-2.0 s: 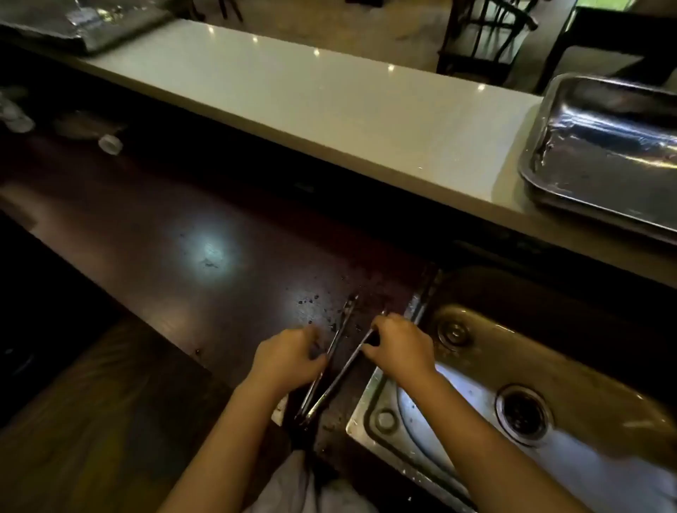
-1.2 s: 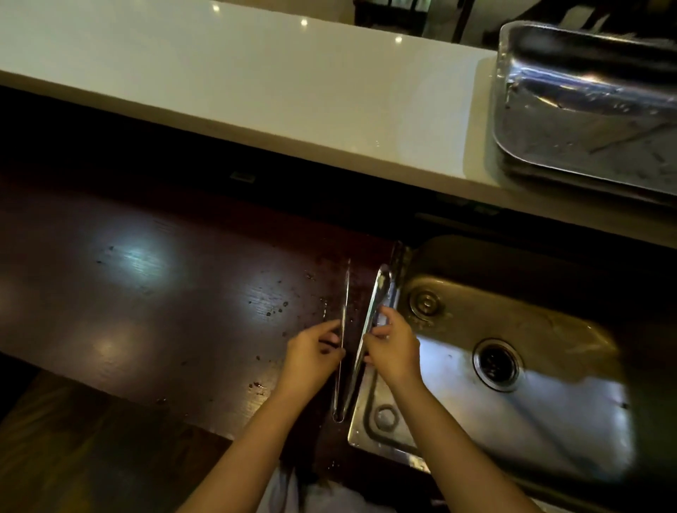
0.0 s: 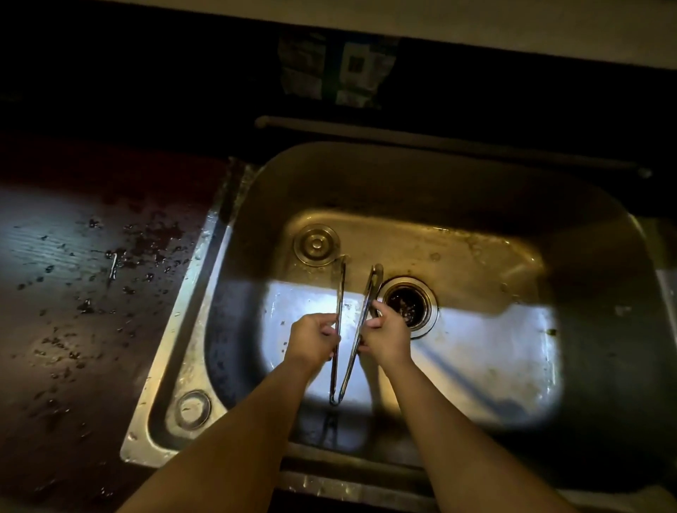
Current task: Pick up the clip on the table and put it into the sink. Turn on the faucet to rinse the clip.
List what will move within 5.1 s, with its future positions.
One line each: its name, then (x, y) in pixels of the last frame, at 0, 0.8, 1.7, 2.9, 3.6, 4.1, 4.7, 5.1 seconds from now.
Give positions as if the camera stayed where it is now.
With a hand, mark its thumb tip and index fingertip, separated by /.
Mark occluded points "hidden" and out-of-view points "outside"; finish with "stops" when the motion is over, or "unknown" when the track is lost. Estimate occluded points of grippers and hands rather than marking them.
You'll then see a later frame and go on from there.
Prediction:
metal tongs (clip): (350, 332) (360, 337) (360, 337) (360, 337) (360, 337) (364, 317) (466, 373) (501, 366)
left hand: (335, 336)/(344, 318) (402, 302)/(385, 306) (484, 435)/(474, 367) (485, 441)/(471, 370) (339, 331)/(329, 330) (356, 330)/(356, 330) (459, 426)/(478, 422) (490, 422)/(491, 429)
right hand: (356, 328)/(365, 302) (430, 319)/(428, 310) (648, 497)/outside (654, 464)/outside (364, 343)/(376, 339) (367, 333)/(369, 336) (444, 387)/(459, 376) (582, 319)/(582, 294)

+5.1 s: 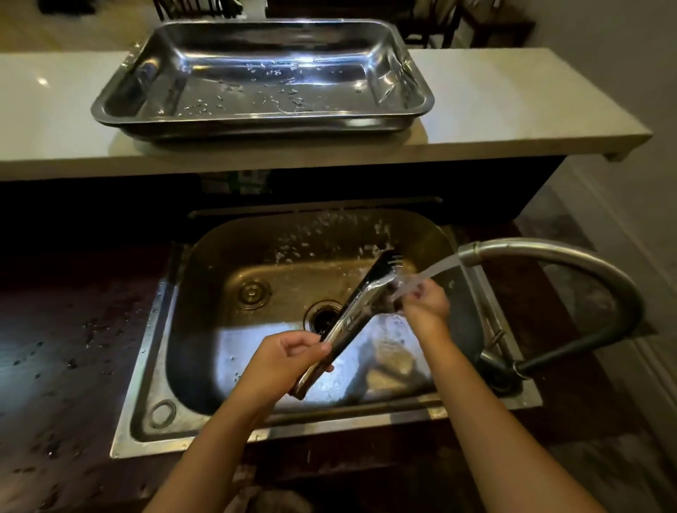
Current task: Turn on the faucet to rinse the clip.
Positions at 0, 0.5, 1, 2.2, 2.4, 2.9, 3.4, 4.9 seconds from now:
metal tongs (clip): (349, 323) (364, 317) (398, 299) (402, 286) (388, 275) (387, 289) (377, 303) (363, 332)
left hand: (329, 343)/(333, 349) (343, 335)/(346, 350) (379, 309)/(388, 320) (390, 328)/(393, 320) (368, 315)/(370, 311) (355, 321)/(357, 319) (337, 336)/(339, 335) (340, 359)/(338, 369)
right hand: (401, 289)/(402, 275) (396, 322)/(374, 299) (411, 289)/(462, 264) (394, 309)/(388, 303) (397, 300)/(403, 267) (442, 292)/(426, 264) (438, 305)/(435, 282) (403, 290)/(410, 293)

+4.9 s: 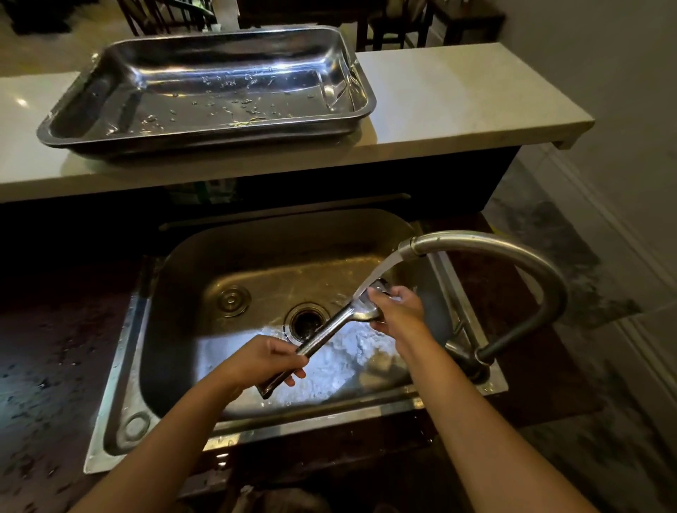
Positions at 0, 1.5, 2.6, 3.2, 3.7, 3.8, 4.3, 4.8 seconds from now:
metal tongs (clip): (330, 331) (333, 315) (341, 311) (342, 319) (359, 322) (364, 321) (359, 322) (350, 313)
left hand: (307, 360)/(306, 369) (301, 330)/(297, 315) (331, 317)/(334, 330) (313, 355)/(321, 359) (341, 360)/(350, 365) (346, 357)/(355, 363) (346, 355)/(353, 362) (339, 350)/(342, 349)
right hand: (368, 287)/(376, 291) (368, 281)/(373, 293) (375, 274)/(386, 258) (366, 274)/(375, 265) (424, 343)/(438, 306) (426, 347)/(440, 309) (401, 353)/(437, 296) (351, 329)/(365, 327)

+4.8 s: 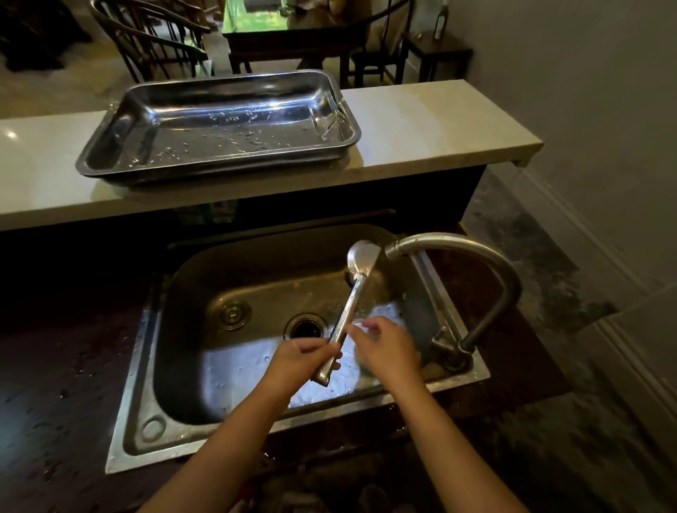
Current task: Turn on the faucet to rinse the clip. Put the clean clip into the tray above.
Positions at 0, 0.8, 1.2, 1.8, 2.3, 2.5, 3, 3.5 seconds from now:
metal tongs (clip): (347, 312) (309, 337) (280, 348) (235, 310) (181, 151) (193, 73) (228, 102) (233, 127)
left hand: (339, 345)/(341, 344) (299, 343)/(303, 354) (270, 347)/(275, 353) (227, 308)/(231, 318) (177, 161)/(179, 168) (181, 74)/(186, 88) (219, 111)/(220, 123) (228, 139)/(228, 147)
right hand: (348, 326)/(360, 325) (308, 330)/(307, 343) (280, 342)/(280, 353) (235, 311)/(233, 319) (188, 159)/(180, 157) (192, 73)/(206, 86) (233, 114)/(243, 118) (241, 142)/(244, 139)

